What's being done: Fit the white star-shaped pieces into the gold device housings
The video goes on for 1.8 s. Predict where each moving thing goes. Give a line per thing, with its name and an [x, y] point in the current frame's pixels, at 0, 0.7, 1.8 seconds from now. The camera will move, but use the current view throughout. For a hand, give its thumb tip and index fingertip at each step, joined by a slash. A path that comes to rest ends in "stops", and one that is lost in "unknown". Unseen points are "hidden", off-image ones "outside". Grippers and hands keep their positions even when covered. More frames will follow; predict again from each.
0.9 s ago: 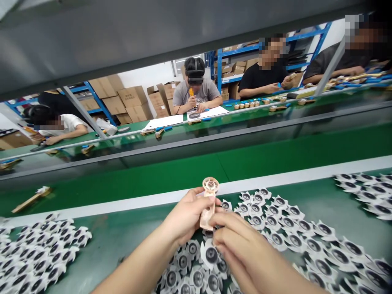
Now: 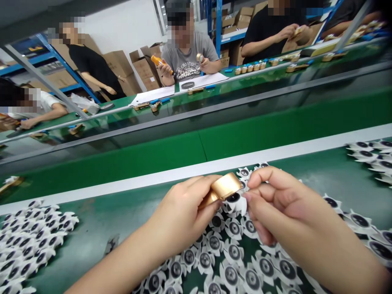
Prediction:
gold device housing: [223, 188] [225, 192] [105, 167]
white star-shaped piece: [235, 202] [234, 201] [142, 156]
left hand: [220, 199]/[226, 190] [228, 211]/[229, 184] [135, 155]/[132, 164]
right hand: [243, 196]/[248, 194] [249, 177]/[234, 179] [301, 178]/[227, 166]

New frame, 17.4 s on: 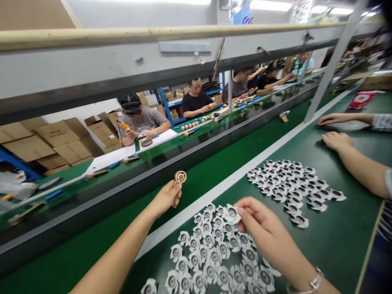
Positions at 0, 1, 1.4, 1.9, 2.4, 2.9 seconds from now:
gold device housing: [179, 180] [169, 233] [173, 237] [175, 240] stops
white star-shaped piece: [232, 214] [182, 251] [186, 250] [188, 250] stops
left hand: [182, 183]/[181, 191] [169, 248]/[168, 255] [172, 252]/[171, 260] [167, 259]/[174, 250] [165, 257]/[172, 245] [165, 258]/[174, 243]
right hand: [237, 208]/[235, 216] [184, 239]/[187, 244] [189, 240]/[190, 242] [189, 237]/[191, 238] [187, 234]/[189, 232] [187, 230]/[187, 227]

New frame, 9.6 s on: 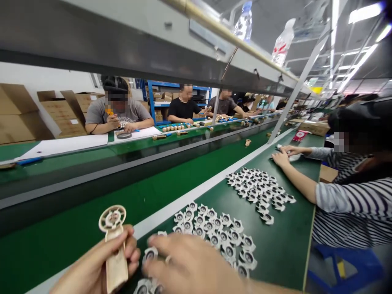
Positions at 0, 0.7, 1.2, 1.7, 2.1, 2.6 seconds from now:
gold device housing: [115, 241] [103, 228] [141, 240] [154, 255] [152, 254] [157, 262]
white star-shaped piece: [237, 225] [239, 218] [146, 265] [156, 258] [155, 256] [163, 258]
left hand: [130, 236]/[132, 233] [119, 222]/[116, 220] [145, 257]/[146, 261] [143, 277]/[145, 281] [146, 273]/[148, 277] [142, 285]/[157, 260]
right hand: [149, 287]/[144, 270] [243, 213]/[243, 218] [162, 251]/[162, 255] [170, 242]/[169, 247] [169, 245]/[169, 246] [170, 240]/[170, 234]

